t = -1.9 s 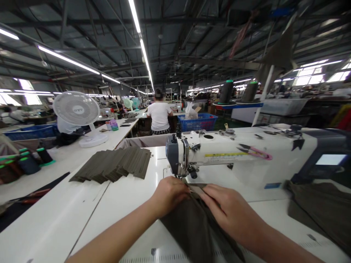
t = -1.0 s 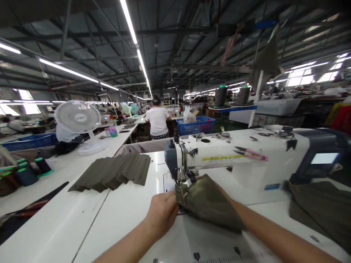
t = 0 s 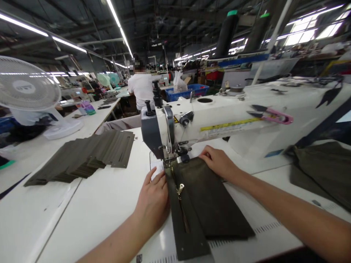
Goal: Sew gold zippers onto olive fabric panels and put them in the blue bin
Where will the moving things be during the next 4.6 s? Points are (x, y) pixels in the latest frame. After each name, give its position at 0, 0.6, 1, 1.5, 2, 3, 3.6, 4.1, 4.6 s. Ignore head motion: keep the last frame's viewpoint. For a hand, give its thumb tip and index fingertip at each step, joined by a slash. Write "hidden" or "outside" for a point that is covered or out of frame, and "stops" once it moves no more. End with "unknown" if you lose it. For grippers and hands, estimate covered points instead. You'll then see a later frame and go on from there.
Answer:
olive fabric panel with gold zipper and facing: (204, 203) (202, 208) (200, 209) (197, 197) (200, 195) (198, 179) (192, 172) (191, 175) (193, 172)
left hand: (171, 192)/(177, 185) (169, 188)/(178, 184) (171, 190)/(178, 185) (168, 185)/(175, 181) (170, 210)/(177, 205) (172, 189)/(177, 185) (166, 189)/(174, 182) (163, 191)/(173, 181) (169, 190)/(176, 183)
right hand: (202, 155)/(203, 158) (179, 184)/(172, 171) (176, 188)/(173, 171) (176, 184)/(172, 171) (188, 245)/(181, 220) (186, 204)/(175, 197) (179, 181)/(176, 181) (176, 161)/(178, 165) (180, 201)/(173, 187)

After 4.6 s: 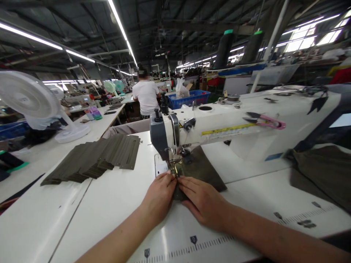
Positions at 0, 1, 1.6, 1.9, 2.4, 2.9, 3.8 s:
olive fabric panel with gold zipper and facing: (196, 172) (194, 166) (195, 162) (194, 160) (189, 163) (189, 163) (184, 163)
left hand: (173, 189)/(180, 182) (175, 181)/(173, 183) (173, 176)/(175, 178) (172, 175)/(174, 175) (171, 178)/(174, 178) (171, 175)/(173, 176) (171, 179)/(173, 177)
right hand: (184, 198)/(177, 185) (181, 181)/(178, 182) (182, 179)/(176, 174) (180, 175)/(175, 171) (182, 173)/(175, 172) (181, 170)/(175, 172) (189, 173)/(190, 169)

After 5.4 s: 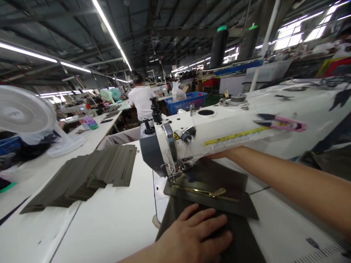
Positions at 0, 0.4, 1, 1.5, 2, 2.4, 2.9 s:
olive fabric panel with gold zipper and facing: (211, 197) (213, 191) (206, 203) (211, 206) (211, 203) (210, 200) (210, 199)
left hand: (222, 256)/(230, 233) (236, 234)/(242, 211) (169, 199)/(171, 190) (171, 194)/(175, 196) (172, 191)/(175, 194) (170, 190)/(174, 193) (168, 189)/(173, 190)

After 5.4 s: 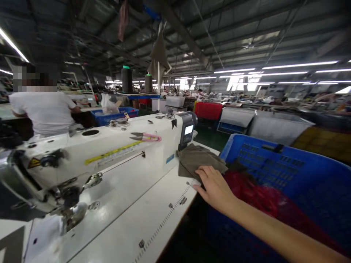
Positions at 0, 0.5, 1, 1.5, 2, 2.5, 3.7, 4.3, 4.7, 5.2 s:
olive fabric panel with gold zipper: (200, 161) (196, 161) (188, 172) (157, 216) (160, 210) (154, 228) (147, 220) (148, 229) (153, 229) (151, 223)
right hand: (196, 184)/(195, 174) (200, 158)/(208, 158) (171, 169)/(179, 173) (139, 221)/(144, 223) (138, 198)/(144, 203) (124, 188)/(128, 190) (112, 254)/(109, 222) outside/(88, 239) (103, 251)/(94, 233) (103, 255)/(91, 240)

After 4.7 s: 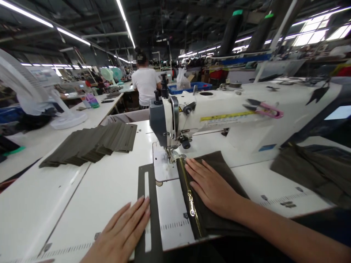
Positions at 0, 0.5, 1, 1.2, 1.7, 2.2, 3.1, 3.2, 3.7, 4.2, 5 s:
olive fabric panel with gold zipper: (213, 194) (214, 195) (214, 201) (213, 200) (213, 195) (212, 191) (206, 188) (203, 182) (199, 174) stops
olive slotted zipper facing strip: (148, 212) (155, 193) (195, 219) (186, 205) (186, 208) (179, 193) (181, 195) (180, 189) (178, 183) (178, 187) (177, 181)
left hand: outside/(153, 219) (142, 191)/(153, 179) (171, 188)/(181, 181) (174, 183)/(181, 180) (175, 184)/(180, 176) (175, 184)/(180, 172) (172, 177)/(178, 172) (171, 172)/(177, 169) (170, 171)/(175, 167) (169, 170)/(175, 166) (168, 164)/(173, 164)
right hand: (192, 182)/(184, 168) (193, 184)/(184, 171) (193, 192)/(179, 176) (194, 191)/(178, 176) (187, 185)/(177, 167) (185, 184)/(179, 164) (188, 185)/(173, 170) (186, 181)/(172, 167) (184, 178)/(169, 163) (184, 178)/(171, 164) (179, 172)/(169, 159)

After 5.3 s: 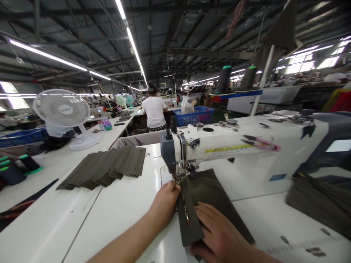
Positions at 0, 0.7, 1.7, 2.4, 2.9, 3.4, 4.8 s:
olive fabric panel with gold zipper: (214, 206) (212, 204) (204, 186) (203, 186) (202, 186) (203, 183) (202, 179)
olive slotted zipper facing strip: (187, 208) (187, 201) (184, 187) (180, 185) (184, 188) (185, 184) (183, 184)
left hand: (177, 194)/(182, 193) (179, 209)/(186, 206) (177, 189)/(180, 188) (178, 200)/(177, 208) (186, 207)/(185, 212) (185, 206)/(187, 208) (180, 193)/(184, 191)
right hand: (192, 235)/(188, 225) (199, 242)/(186, 236) (188, 206)/(183, 209) (187, 183)/(184, 186) (187, 183)/(185, 185) (190, 172)/(190, 178) (189, 201)/(181, 199)

